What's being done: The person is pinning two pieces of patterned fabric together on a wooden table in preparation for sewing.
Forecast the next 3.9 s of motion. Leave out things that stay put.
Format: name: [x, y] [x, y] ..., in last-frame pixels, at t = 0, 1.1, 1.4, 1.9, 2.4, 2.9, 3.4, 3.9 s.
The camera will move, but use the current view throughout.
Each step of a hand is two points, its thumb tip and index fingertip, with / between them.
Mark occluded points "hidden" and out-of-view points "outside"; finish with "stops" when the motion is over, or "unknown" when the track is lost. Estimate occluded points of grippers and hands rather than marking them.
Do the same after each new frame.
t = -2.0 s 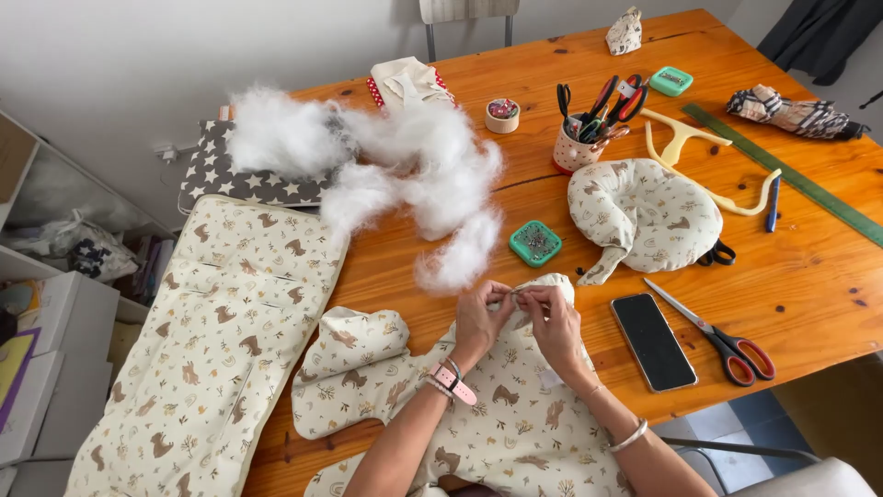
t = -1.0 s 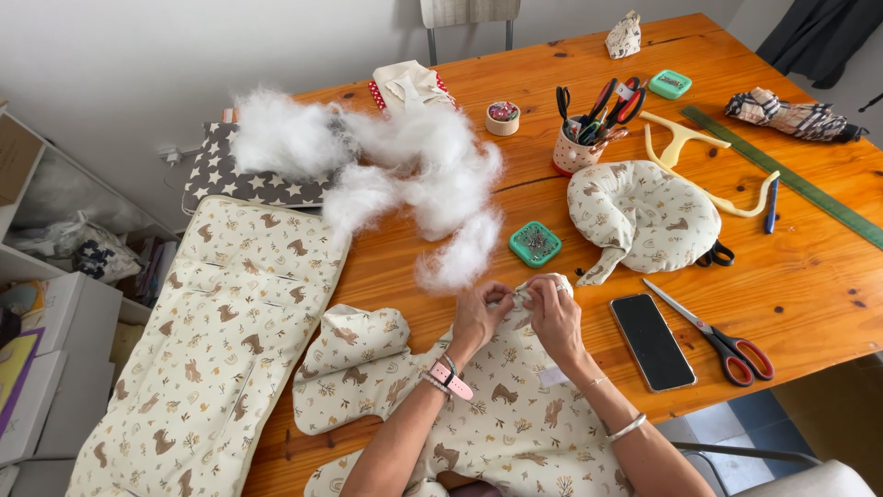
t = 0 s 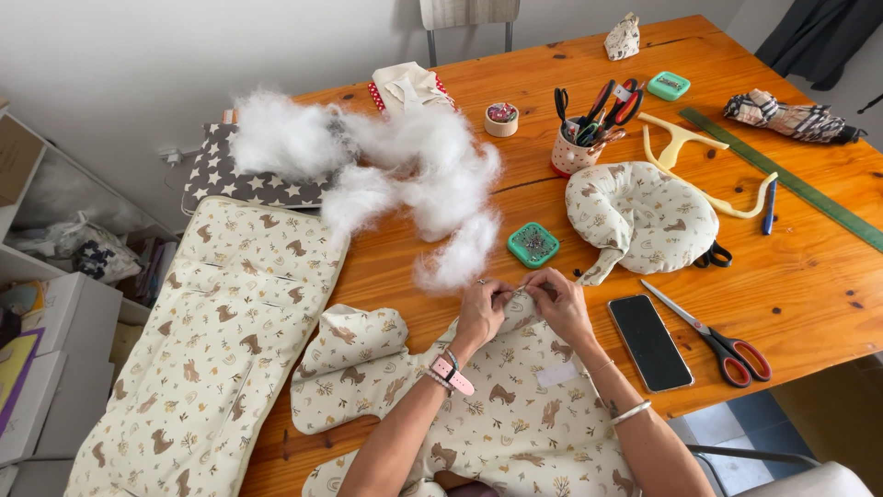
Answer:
left hand: [513, 293]/[518, 291] [503, 312]/[498, 312] [509, 304]/[500, 308] [512, 302]/[505, 307] [499, 300]/[502, 305] [502, 297]/[501, 305] stops
right hand: [526, 285]/[529, 289] [527, 289]/[531, 293] [529, 286]/[533, 292] [531, 284]/[535, 291] [543, 244]/[544, 237] [549, 231]/[555, 233] [522, 297]/[525, 297] [515, 306]/[516, 309]

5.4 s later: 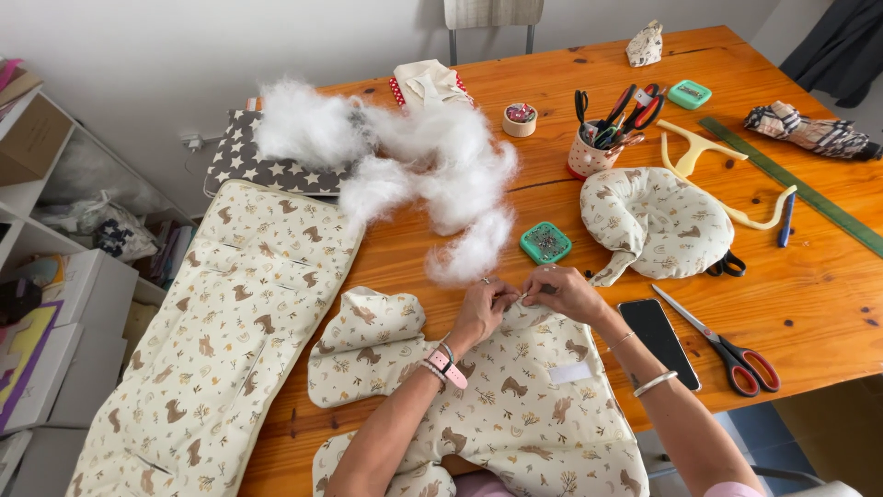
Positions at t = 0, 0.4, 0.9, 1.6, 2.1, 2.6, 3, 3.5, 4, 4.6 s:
left hand: [518, 295]/[518, 297] [516, 311]/[501, 303] [514, 307]/[506, 297] stops
right hand: [522, 301]/[528, 294] [523, 292]/[526, 292] [526, 292]/[527, 294] [530, 285]/[530, 285] [530, 285]/[531, 286] [529, 284]/[529, 285] [531, 283]/[532, 284] [527, 233]/[527, 222] [537, 229]/[540, 228] [513, 293]/[520, 295]

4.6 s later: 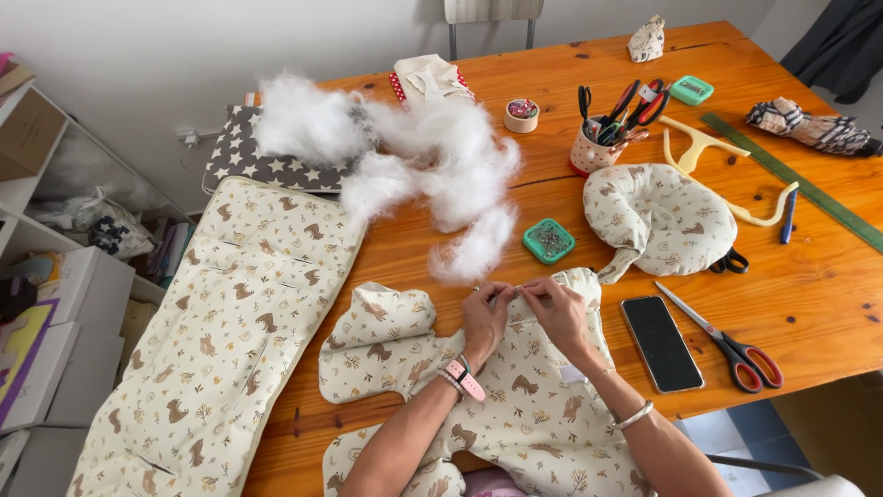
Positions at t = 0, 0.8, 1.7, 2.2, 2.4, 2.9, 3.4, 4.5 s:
cream animal-print padded fabric piece with lobes and velcro strip: [509, 396] [510, 398] [510, 399] [506, 394] [500, 396] [497, 402] [486, 403] [484, 400]
left hand: [513, 289]/[517, 292] [508, 293]/[513, 295] [513, 299]/[517, 300] [497, 308]/[500, 289] [471, 318]/[464, 283] [421, 338]/[419, 333] [421, 340]/[415, 320] [409, 335]/[412, 321]
right hand: [519, 292]/[525, 293] [511, 288]/[526, 288] [517, 299]/[524, 295] [528, 290]/[522, 275] [519, 322]/[515, 283] [431, 350]/[413, 305] [427, 336]/[419, 305] [443, 320]/[423, 326]

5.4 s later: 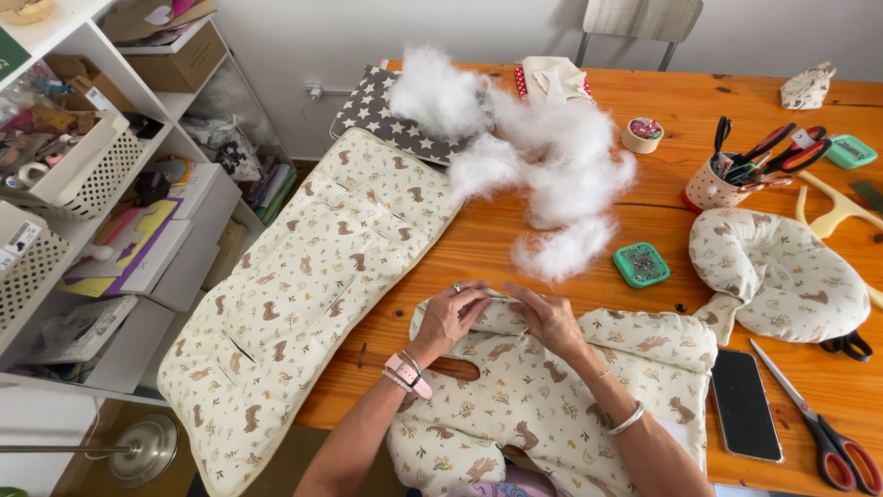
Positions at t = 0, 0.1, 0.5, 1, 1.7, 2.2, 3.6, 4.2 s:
cream animal-print padded fabric piece with lobes and velcro strip: [545, 396] [544, 395] [544, 396] [546, 395] [547, 397] [549, 396] [564, 399] [561, 396]
left hand: [491, 298]/[491, 300] [489, 297]/[490, 300] [489, 297]/[491, 299] [488, 290]/[487, 294] [493, 291]/[491, 295] [494, 292]/[485, 286] [511, 285]/[511, 288] [513, 289]/[511, 291]
right hand: [517, 305]/[504, 291] [516, 304]/[507, 286] [515, 301]/[511, 299] [505, 297]/[502, 294] [510, 293]/[507, 298] [508, 292]/[504, 293] [587, 274]/[582, 271] [525, 300]/[521, 292]

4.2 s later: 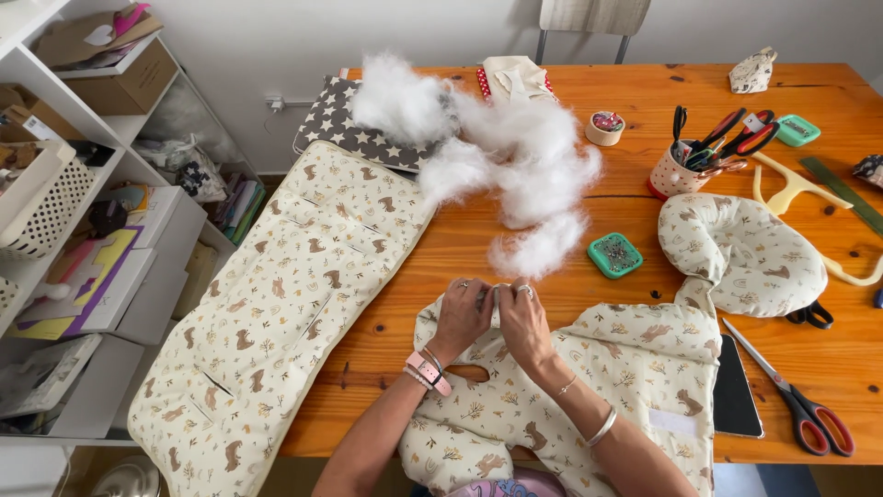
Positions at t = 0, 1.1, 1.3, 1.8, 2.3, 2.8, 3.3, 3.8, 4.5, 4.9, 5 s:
left hand: [493, 290]/[491, 292] [493, 289]/[489, 293] [490, 288]/[488, 292] [493, 289]/[488, 294] [492, 290]/[489, 294] [493, 285]/[484, 294] [488, 292]/[488, 293] [490, 293]/[490, 293] [473, 291]/[477, 285] [481, 289]/[476, 291] [483, 288]/[478, 290]
right hand: [506, 299]/[501, 292] [635, 243]/[636, 238] [553, 266]/[554, 264] [501, 292]/[511, 297] [499, 297]/[497, 304] [499, 286]/[503, 286] [498, 286]/[499, 289] [494, 291]/[496, 291] [496, 282]/[496, 285] stops

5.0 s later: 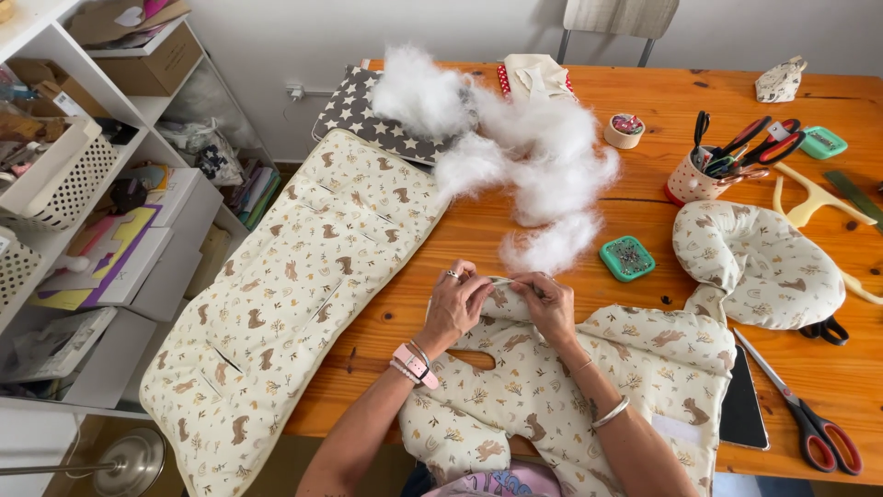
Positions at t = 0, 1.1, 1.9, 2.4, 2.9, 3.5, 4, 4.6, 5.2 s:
left hand: [492, 285]/[488, 287] [503, 281]/[500, 284] [506, 278]/[495, 284] [502, 281]/[499, 273] [503, 278]/[510, 278] [504, 278]/[504, 284] [506, 273]/[507, 282] [506, 272]/[504, 280] [506, 280]/[509, 285]
right hand: [509, 282]/[510, 286] [504, 284]/[508, 285] [510, 283]/[513, 277] [511, 282]/[512, 280] [519, 281]/[518, 272] [650, 249]/[655, 249] [520, 287]/[524, 288] stops

